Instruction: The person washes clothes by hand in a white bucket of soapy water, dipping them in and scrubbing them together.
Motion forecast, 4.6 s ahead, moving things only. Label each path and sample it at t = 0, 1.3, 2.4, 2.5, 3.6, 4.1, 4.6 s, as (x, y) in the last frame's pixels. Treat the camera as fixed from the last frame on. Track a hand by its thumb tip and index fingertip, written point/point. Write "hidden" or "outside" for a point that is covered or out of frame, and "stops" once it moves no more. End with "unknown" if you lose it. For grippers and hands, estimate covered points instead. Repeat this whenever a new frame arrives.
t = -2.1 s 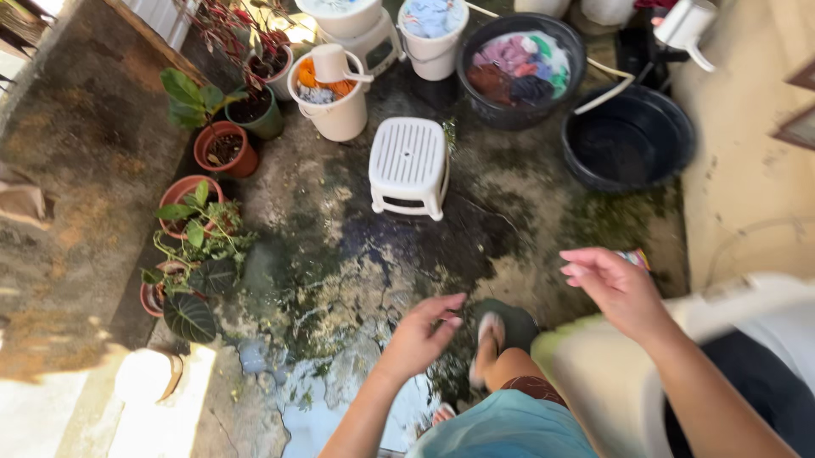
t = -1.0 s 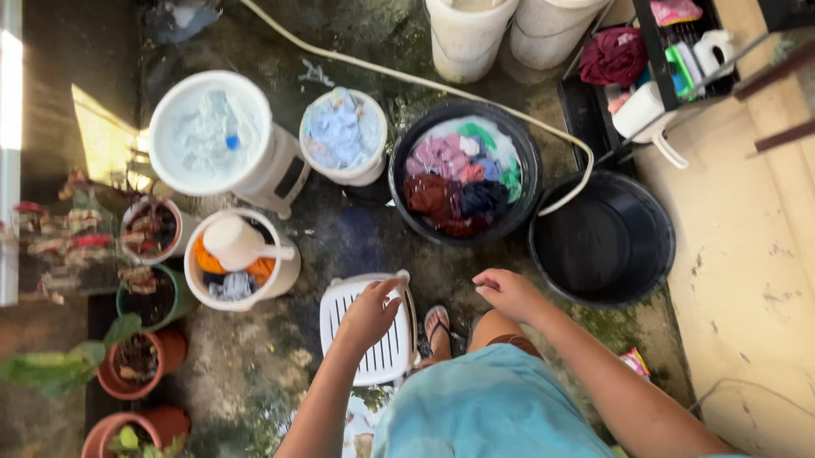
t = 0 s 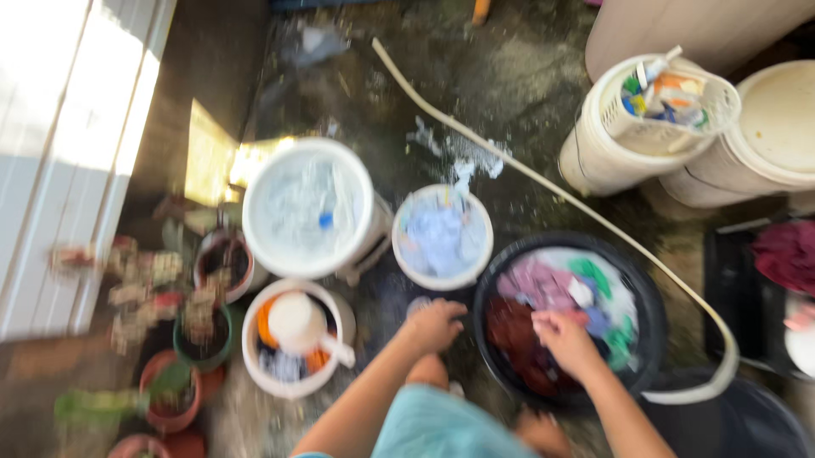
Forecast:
white plastic water dipper: (298, 323) (298, 323) (368, 222) (360, 216) (531, 118) (492, 117) (585, 121)
left hand: (458, 327)/(463, 310) (479, 219)/(487, 216) (335, 249)/(327, 241) (348, 250)/(341, 242) (381, 257)/(369, 252) (395, 291)/(380, 266) (380, 286)/(375, 280)
right hand: (537, 330)/(533, 321) (515, 174)/(519, 181) (409, 261)/(403, 222) (405, 258)/(398, 215) (519, 190)/(520, 174) (490, 191)/(488, 180) (571, 201)/(576, 185)

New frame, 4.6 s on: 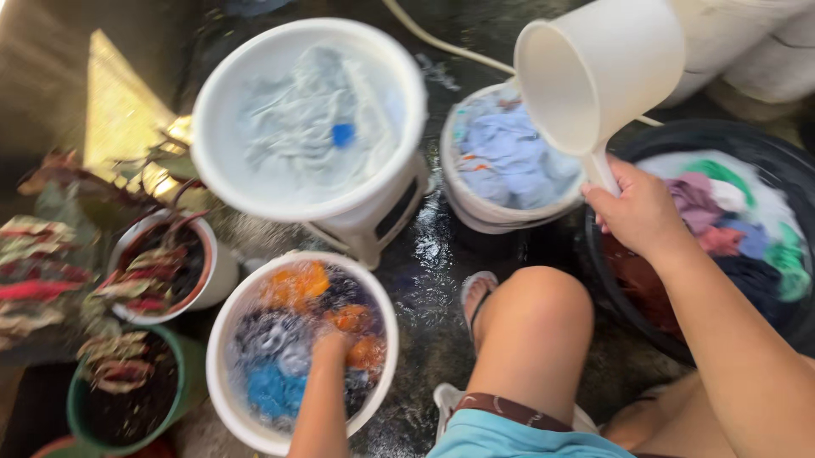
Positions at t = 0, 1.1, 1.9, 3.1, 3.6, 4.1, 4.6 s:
white plastic water dipper: (596, 74) outside outside hidden hidden hidden hidden
gray patterned garment: (275, 341) hidden hidden (384, 337) (327, 318) (295, 299) (335, 298)
left hand: (353, 336)/(344, 328) (510, 197)/(517, 162) (458, 228)/(461, 202) (383, 316)/(368, 309) (312, 289)/(301, 286) (278, 295)/(294, 289) (339, 321)/(308, 289)
right hand: (587, 190)/(585, 163) (729, 249)/(774, 226) outside (379, 331)/(378, 319) (334, 270)/(334, 288) (271, 305)/(287, 307) (348, 306)/(339, 255)

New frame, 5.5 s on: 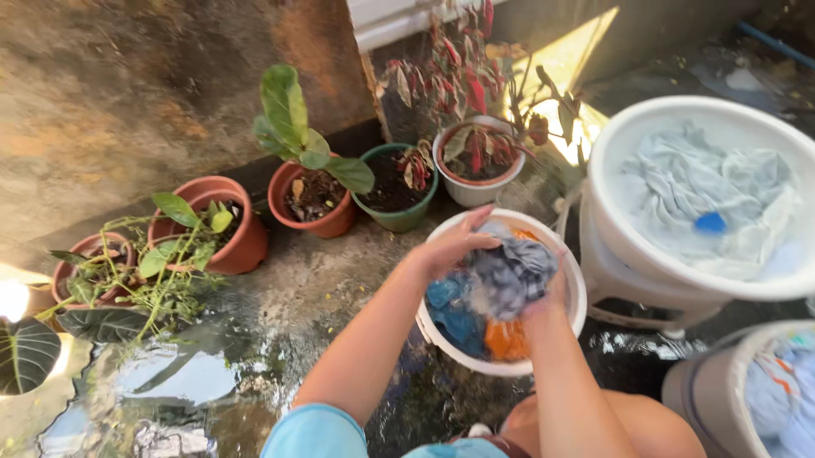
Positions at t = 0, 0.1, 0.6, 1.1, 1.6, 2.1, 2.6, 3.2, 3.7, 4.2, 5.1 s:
gray patterned garment: (512, 276) (493, 276) (511, 256) (502, 298) (561, 257) (550, 271) (518, 295) (568, 278) stops
bright blue cloth: (453, 312) (453, 312) (453, 312) (453, 312) (453, 312) (453, 312) (463, 292) (475, 270) (470, 275) (512, 285) (483, 281)
left hand: (498, 233)/(499, 208) (491, 237)/(494, 233) (493, 282)/(481, 253) (472, 325)/(470, 305) (487, 247)/(495, 242) (497, 295)/(505, 270) (470, 355)/(473, 343) (467, 258)/(493, 251) (471, 252)/(482, 257) (493, 304)/(476, 282) (491, 280)/(494, 282)
right hand: (541, 245)/(524, 246) (527, 240)/(517, 242) (526, 257)/(539, 251) (474, 320)/(480, 322) (551, 254)/(511, 253) (553, 260)/(560, 274) (486, 322)/(519, 302) (510, 272)/(499, 288) (474, 267)/(483, 278) (502, 293)/(528, 292) (490, 274)/(494, 274)

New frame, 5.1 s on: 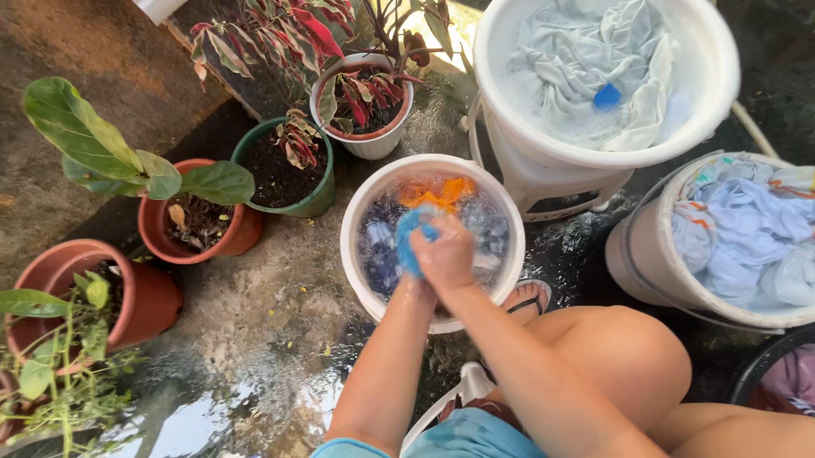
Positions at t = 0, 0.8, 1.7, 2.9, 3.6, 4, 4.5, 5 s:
orange garment: (437, 193) (437, 193) (437, 193) (420, 219) (442, 227) (467, 221) (474, 221) (438, 234)
bright blue cloth: (415, 238) (446, 246) (433, 250) hidden (401, 200) stops
left hand: (425, 232)/(429, 233) (421, 259)/(432, 241) (425, 237)/(437, 242) (387, 174)/(397, 171) (382, 206)/(396, 204) (446, 249)/(435, 237) (432, 223)/(424, 219) (374, 191)/(382, 193)
right hand: (416, 231)/(422, 229) (452, 246)/(464, 237) (441, 208)/(451, 213) (454, 180)/(426, 185) (522, 155)/(488, 171) (515, 179)/(478, 166) (508, 177)/(479, 162) (488, 195)/(501, 172)

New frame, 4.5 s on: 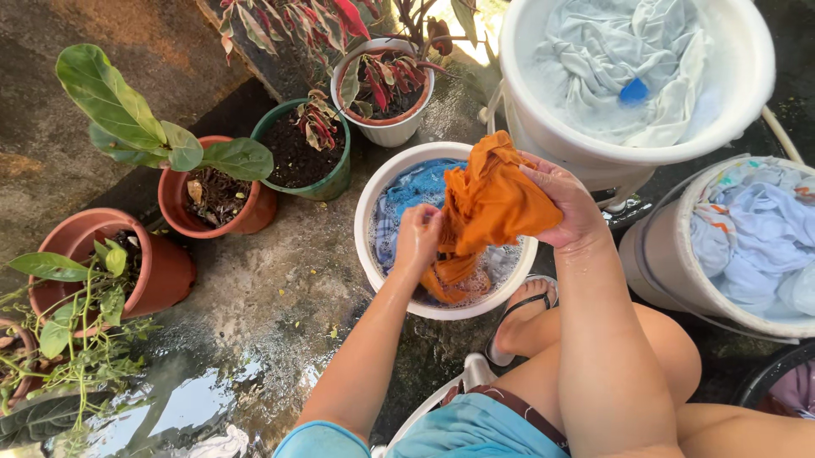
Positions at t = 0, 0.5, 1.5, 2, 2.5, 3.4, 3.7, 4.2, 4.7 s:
orange garment: (490, 210) (453, 221) (461, 214) (496, 214) (532, 200) (452, 201) (475, 201) (474, 216) (454, 229)
left hand: (445, 212)/(436, 208) (390, 178)/(397, 180) (399, 162)/(409, 182) (451, 222)/(448, 206) (423, 185)/(418, 174) (429, 165)/(409, 147) (466, 240)/(464, 209) (456, 209)/(448, 208) (436, 181)/(423, 190)
right hand: (526, 167)/(496, 151) (504, 185)/(517, 162) (506, 155)/(518, 162) (543, 149)/(521, 146) (603, 137)/(579, 123) (500, 171)/(495, 166) (505, 166)/(486, 163) (494, 176)/(484, 179) (467, 195)/(463, 202)

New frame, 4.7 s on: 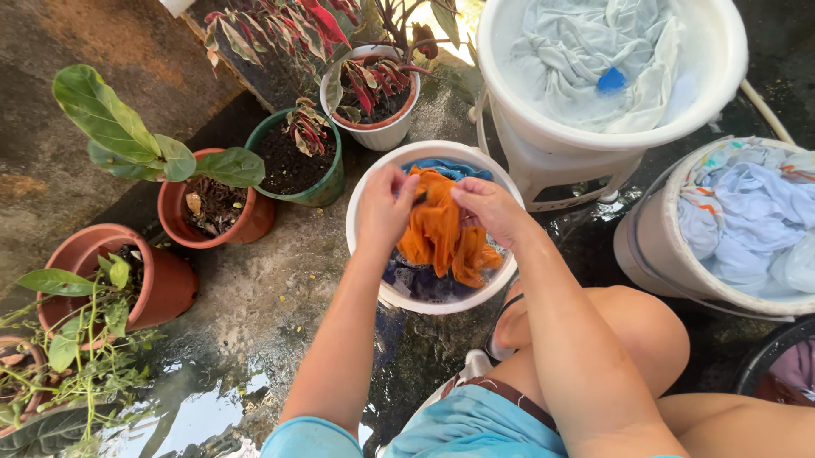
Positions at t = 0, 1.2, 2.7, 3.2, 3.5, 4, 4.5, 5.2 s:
orange garment: (442, 226) (458, 230) (412, 223) (417, 213) (409, 209) (406, 224) (426, 235) (416, 224)
left hand: (421, 180)/(410, 190) (402, 194)/(405, 180) (441, 189)/(433, 173) (446, 193)/(441, 168) (428, 196)/(423, 175) (420, 201)/(421, 181) (433, 208)/(435, 192) (433, 174)/(442, 169)
right hand: (453, 192)/(450, 200) (516, 159)/(505, 143) (419, 236)/(405, 229) (442, 221)/(440, 196) (423, 224)/(412, 209) (436, 231)/(426, 205) (437, 236)/(424, 220) (459, 254)/(433, 230)

